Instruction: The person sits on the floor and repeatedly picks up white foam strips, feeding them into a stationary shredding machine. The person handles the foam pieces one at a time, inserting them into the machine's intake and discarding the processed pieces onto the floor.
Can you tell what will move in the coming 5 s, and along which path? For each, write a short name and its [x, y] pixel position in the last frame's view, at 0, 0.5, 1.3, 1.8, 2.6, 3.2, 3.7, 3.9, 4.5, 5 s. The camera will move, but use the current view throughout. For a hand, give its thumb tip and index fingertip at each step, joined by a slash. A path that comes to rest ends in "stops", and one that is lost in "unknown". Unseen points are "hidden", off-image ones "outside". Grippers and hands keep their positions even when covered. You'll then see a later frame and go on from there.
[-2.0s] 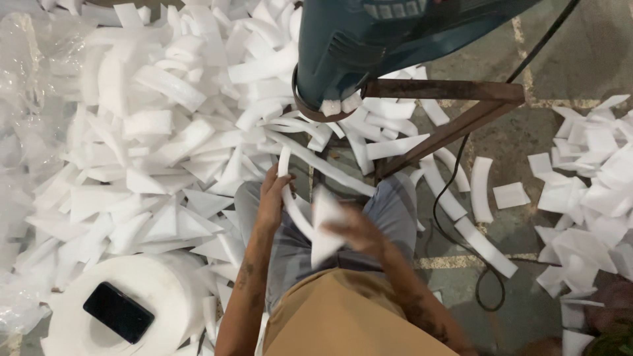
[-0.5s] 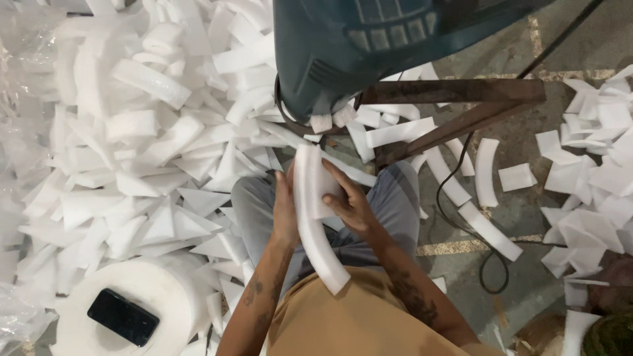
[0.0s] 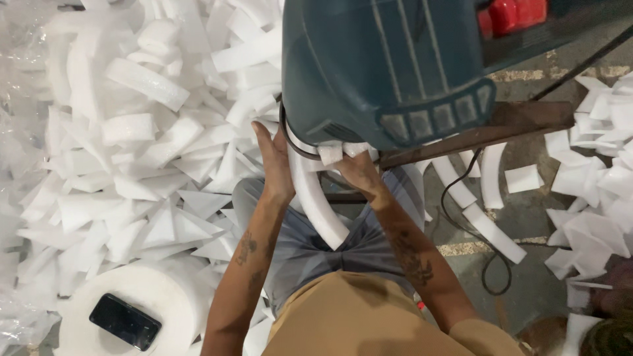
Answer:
curved white foam strip: [311, 198] [305, 228] [224, 233] [228, 255] [327, 239] [317, 232] [328, 249] [328, 252] [329, 246] [314, 215]
white foam triangle: [331, 166] [326, 208] [251, 231] [255, 250] [344, 257] [341, 257] [350, 270] [348, 270] [350, 264] [339, 227]
white foam triangle: hidden hidden hidden hidden [325, 194] [357, 200] [357, 213] [351, 214] [349, 208] [338, 178]
left hand: [255, 125]/[299, 103] [288, 197]/[294, 149] [210, 214]/[227, 211] [211, 233]/[230, 231] [313, 199]/[319, 186] [317, 211]/[319, 190] [325, 202]/[324, 173] [325, 199]/[326, 171] [321, 192]/[328, 164] [274, 156]/[312, 138]
right hand: [327, 156]/[323, 145] [315, 206]/[323, 166] [282, 212]/[260, 208] [236, 178]/[233, 172] [340, 229]/[338, 194] [363, 220]/[371, 190] [364, 226]/[367, 189] [361, 228]/[362, 193] [348, 225]/[357, 181] [335, 184]/[337, 156]

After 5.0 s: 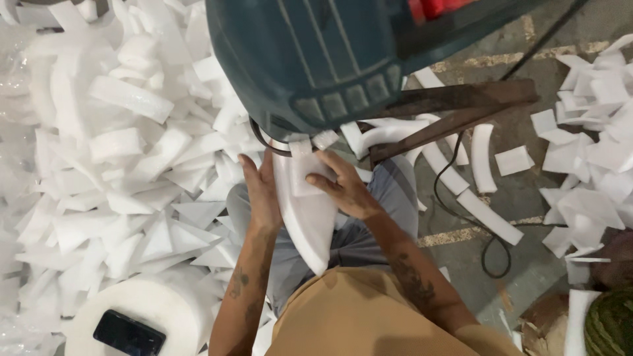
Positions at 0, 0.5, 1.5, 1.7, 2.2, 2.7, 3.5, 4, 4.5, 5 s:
curved white foam strip: [290, 213] [284, 201] [274, 208] [292, 195] [331, 237] [330, 264] [322, 254] [325, 262] [316, 263] [310, 258]
white foam triangle: [315, 222] [307, 205] [300, 200] [282, 170] [302, 221] [324, 235] [328, 222] [324, 233] [312, 230] [307, 225]
white foam triangle: [311, 174] [302, 172] [254, 181] [249, 188] [336, 196] hidden hidden hidden hidden hidden
left hand: [241, 158]/[281, 137] [228, 140]/[273, 124] [258, 195]/[247, 182] [265, 199]/[260, 188] [295, 223]/[289, 201] [321, 242]/[319, 209] [313, 222]/[314, 196] [313, 227]/[312, 203] [304, 231]/[299, 201] [300, 221]/[296, 194]
right hand: [308, 180]/[309, 153] [316, 168]/[314, 157] [341, 192]/[351, 159] [333, 195]/[348, 172] [338, 206]/[358, 163] [351, 209]/[340, 178] [352, 207]/[352, 179] [338, 199]/[327, 178] [330, 200]/[320, 179] [321, 189]/[311, 176]

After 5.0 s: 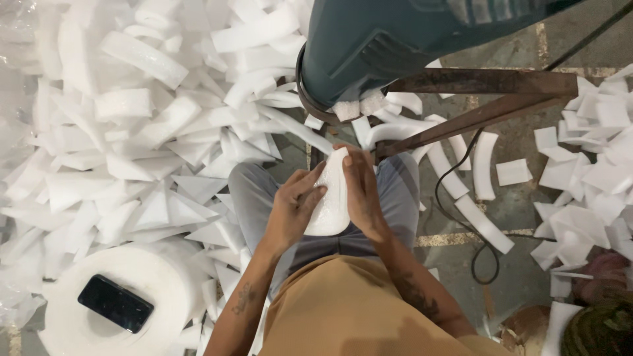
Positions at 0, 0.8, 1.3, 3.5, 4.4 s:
curved white foam strip: [330, 227] [309, 168] [323, 205] [382, 248] [370, 214]
white foam triangle: [330, 196] [300, 146] [322, 175] [386, 277] [349, 239]
teal heat gun on metal stand: [391, 44] [391, 44] [391, 44] [464, 162] [419, 53]
left hand: [325, 190]/[323, 164] [299, 111]/[295, 87] [315, 177]/[316, 151] [363, 270]/[364, 248] [341, 238]/[329, 199]
right hand: [350, 161]/[338, 150] [332, 91]/[315, 90] [339, 152]/[330, 131] [512, 101]/[531, 104] [381, 226]/[372, 176]

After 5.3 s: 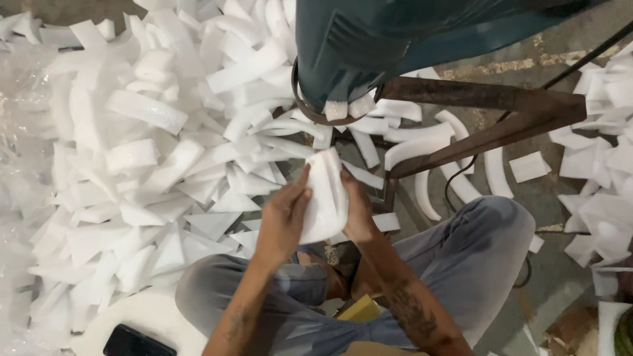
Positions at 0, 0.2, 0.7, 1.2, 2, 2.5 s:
curved white foam strip: [336, 198] [335, 171] [330, 167] [319, 220] hidden hidden
white foam triangle: [318, 203] [315, 176] [316, 158] [310, 207] hidden hidden
left hand: [309, 191]/[306, 164] [306, 156]/[303, 129] [307, 136]/[307, 112] [304, 200]/[296, 178] [221, 208]/[218, 196] [216, 207]/[213, 192]
right hand: [346, 174]/[325, 165] [343, 142]/[324, 134] [336, 131]/[321, 117] [322, 196]/[326, 165] [246, 168]/[243, 164] [256, 202]/[255, 180]

